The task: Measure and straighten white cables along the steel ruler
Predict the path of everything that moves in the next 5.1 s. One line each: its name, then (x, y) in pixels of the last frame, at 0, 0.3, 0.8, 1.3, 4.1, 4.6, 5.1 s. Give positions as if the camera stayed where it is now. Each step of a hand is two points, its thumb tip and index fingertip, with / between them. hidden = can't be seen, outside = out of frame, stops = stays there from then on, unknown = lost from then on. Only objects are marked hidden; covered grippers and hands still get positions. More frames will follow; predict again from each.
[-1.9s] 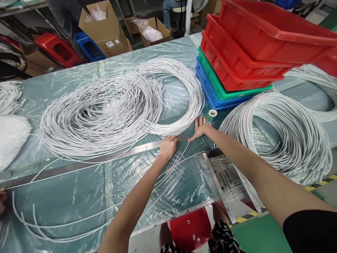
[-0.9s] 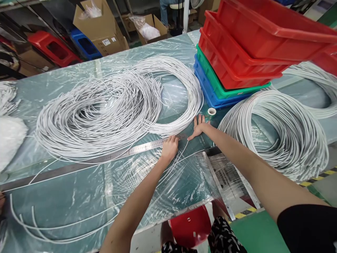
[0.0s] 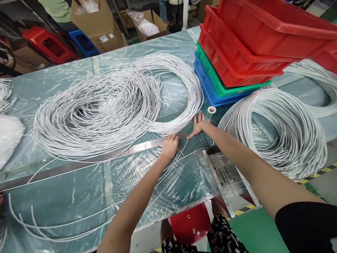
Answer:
white cable: (101, 162) (101, 162) (100, 164) (100, 163) (94, 220) (99, 243) hidden
bunch of cut white cables: (95, 220) (95, 220) (95, 220) (95, 220) (95, 220) (95, 220) (117, 215)
left hand: (175, 141)/(177, 141) (175, 141)/(177, 141) (175, 142)/(177, 141) (175, 142)/(177, 141) (172, 190)/(178, 181) (181, 214)/(178, 201) (137, 221)/(138, 206)

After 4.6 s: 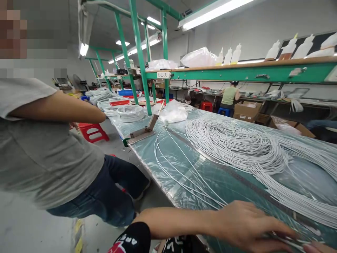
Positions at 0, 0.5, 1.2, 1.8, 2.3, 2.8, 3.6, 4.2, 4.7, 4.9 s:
bunch of cut white cables: (182, 181) (189, 178) (192, 168) (187, 172) (186, 172) (185, 172) (195, 174) (192, 175) (189, 175) (189, 176)
left hand: (288, 250)/(286, 234) (213, 191)/(216, 187) (197, 178)/(199, 175) (264, 201)/(263, 203) (262, 206)/(262, 209) (260, 208)/(265, 209) (295, 222)/(292, 224) (296, 229)/(296, 223) (294, 201)/(294, 205) (304, 202)/(301, 208)

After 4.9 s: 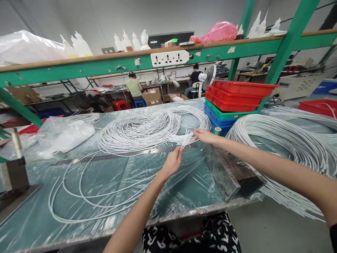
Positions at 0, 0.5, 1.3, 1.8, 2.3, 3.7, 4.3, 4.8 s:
bunch of cut white cables: (111, 207) (109, 207) (108, 210) (157, 162) (152, 153) (147, 163) (142, 162) (141, 162)
white cable: hidden hidden hidden hidden hidden outside (109, 191) (112, 189)
left hand: (182, 149)/(184, 152) (182, 149)/(184, 153) (184, 151)/(187, 155) (144, 173)/(143, 177) (109, 158)/(105, 166) (106, 208)/(97, 223) (207, 172)/(210, 171) (214, 172)/(215, 175)
right hand: (193, 132)/(190, 134) (191, 133)/(188, 130) (183, 145)/(186, 143) unknown

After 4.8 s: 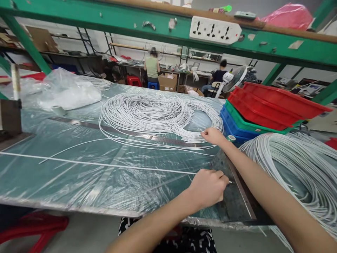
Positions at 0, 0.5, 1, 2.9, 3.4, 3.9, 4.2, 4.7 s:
bunch of cut white cables: (140, 145) (140, 145) (141, 144) (164, 158) (158, 154) (151, 150) (140, 144) (136, 141)
white cable: (100, 164) (87, 165) (82, 168) hidden hidden (128, 175) (92, 160) (96, 149)
left hand: (220, 184)/(219, 187) (218, 188)/(219, 188) (215, 189)/(218, 188) unknown
right hand: (202, 133)/(207, 139) (201, 133)/(206, 138) (204, 132)/(208, 139) (198, 139)/(206, 143) unknown

